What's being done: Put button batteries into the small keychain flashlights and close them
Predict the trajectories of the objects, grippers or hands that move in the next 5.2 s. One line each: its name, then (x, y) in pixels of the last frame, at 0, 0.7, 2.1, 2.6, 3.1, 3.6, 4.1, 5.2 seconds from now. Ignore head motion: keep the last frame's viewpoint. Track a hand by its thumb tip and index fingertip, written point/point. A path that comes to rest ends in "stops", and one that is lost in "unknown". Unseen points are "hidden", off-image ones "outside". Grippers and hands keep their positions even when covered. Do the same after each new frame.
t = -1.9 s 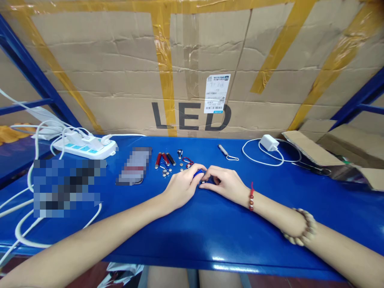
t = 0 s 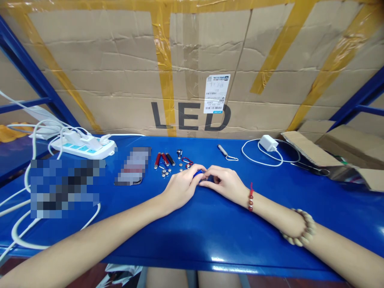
blue keychain flashlight body: (199, 173) (199, 172) (198, 173) (200, 177) (202, 177) (201, 172) (202, 178) (202, 181)
left hand: (202, 173)/(206, 172) (201, 173)/(207, 172) (200, 174)/(202, 172) (203, 179)/(204, 178) (204, 180)/(210, 175) (201, 175)/(206, 172) (203, 180)/(206, 183) (204, 183)/(210, 182)
right hand: (200, 183)/(202, 181) (200, 183)/(204, 184) (207, 171)/(206, 171) (207, 175)/(208, 175) (206, 177)/(210, 178) (207, 173)/(207, 169) (211, 178)/(208, 182) (210, 180)/(210, 185)

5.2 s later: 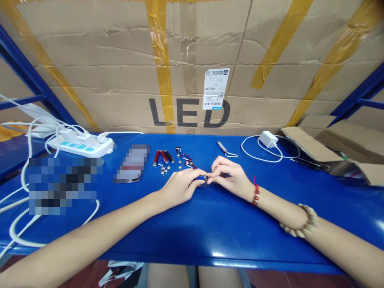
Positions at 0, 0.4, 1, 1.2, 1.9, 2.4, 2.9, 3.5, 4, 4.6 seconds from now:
blue keychain flashlight body: (201, 178) (200, 176) (200, 178) (200, 179) (200, 177) (200, 176) (200, 174) (198, 170) (198, 174) (199, 169)
left hand: (203, 180)/(209, 179) (203, 179)/(204, 176) (203, 180)/(202, 181) (203, 180)/(203, 181) (202, 179)/(206, 177) (203, 178)/(205, 177) (203, 176)/(209, 173) (200, 172)/(203, 170) (201, 175)/(202, 177) (199, 171)/(204, 171)
right hand: (208, 176)/(209, 182) (208, 175)/(209, 179) (205, 180)/(210, 181) (204, 180)/(211, 181) (203, 176)/(213, 181) (203, 174)/(212, 181) (203, 172)/(212, 179) (206, 170)/(203, 166) (205, 174)/(206, 176) (207, 173)/(201, 173)

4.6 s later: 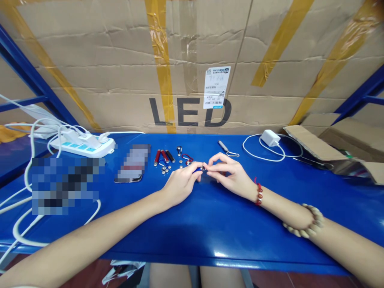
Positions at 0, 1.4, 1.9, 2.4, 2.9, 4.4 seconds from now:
blue keychain flashlight body: (200, 169) (203, 179) (201, 180) (200, 179) (200, 178) (198, 172)
left hand: (200, 171)/(206, 171) (204, 181)/(205, 181) (204, 181)/(203, 182) (203, 180)/(205, 180) (203, 179)/(204, 180) (201, 172)/(203, 169)
right hand: (209, 172)/(202, 173) (208, 180)/(209, 184) (205, 185)/(215, 186) (204, 181)/(216, 184) (204, 178)/(216, 183) (206, 172)/(207, 171)

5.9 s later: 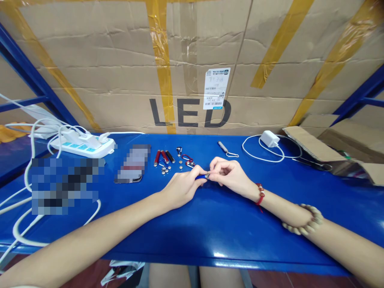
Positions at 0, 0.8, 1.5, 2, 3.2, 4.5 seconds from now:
right hand: (206, 177)/(215, 180) (205, 173)/(213, 173) (206, 174)/(209, 176) (206, 183)/(213, 184) (205, 178)/(216, 184) (206, 168)/(213, 185)

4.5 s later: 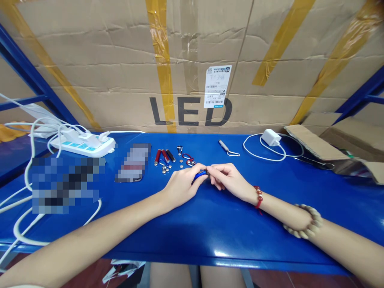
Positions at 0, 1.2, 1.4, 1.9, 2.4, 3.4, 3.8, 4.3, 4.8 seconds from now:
left hand: (205, 175)/(207, 173) (205, 173)/(208, 171) (206, 174)/(207, 164) (204, 171)/(203, 169) (205, 178)/(204, 177) (206, 181)/(205, 185) (205, 178)/(204, 180) (205, 175)/(212, 170) (201, 169)/(204, 163)
right hand: (207, 167)/(214, 185) (206, 169)/(208, 172) (208, 164)/(209, 166) (208, 166)/(208, 166) (208, 173)/(210, 174) (207, 185)/(216, 184) (207, 177)/(214, 182) (208, 171)/(214, 179) (209, 157)/(208, 167)

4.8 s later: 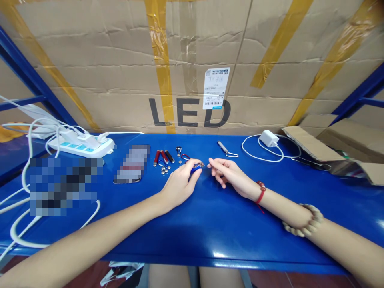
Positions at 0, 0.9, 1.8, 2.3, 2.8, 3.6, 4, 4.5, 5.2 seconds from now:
blue flashlight end cap with clip: (189, 164) (189, 164) (194, 170) (197, 175) (200, 177) (202, 179) (201, 181) (201, 179) (202, 186)
left hand: (200, 170)/(203, 165) (194, 174)/(189, 163) (190, 174)/(194, 164) (195, 175)/(196, 170) (197, 176)/(199, 174) (198, 172)/(196, 174) (199, 171)/(196, 174) (199, 170)/(196, 173) (203, 175)/(198, 178)
right hand: (208, 159)/(207, 168) (207, 160)/(206, 170) (205, 164)/(205, 174) (201, 173)/(202, 178) (203, 178)/(202, 179) (205, 178)/(200, 180) (203, 182)/(200, 179) (203, 180)/(198, 174) (200, 189)/(202, 187)

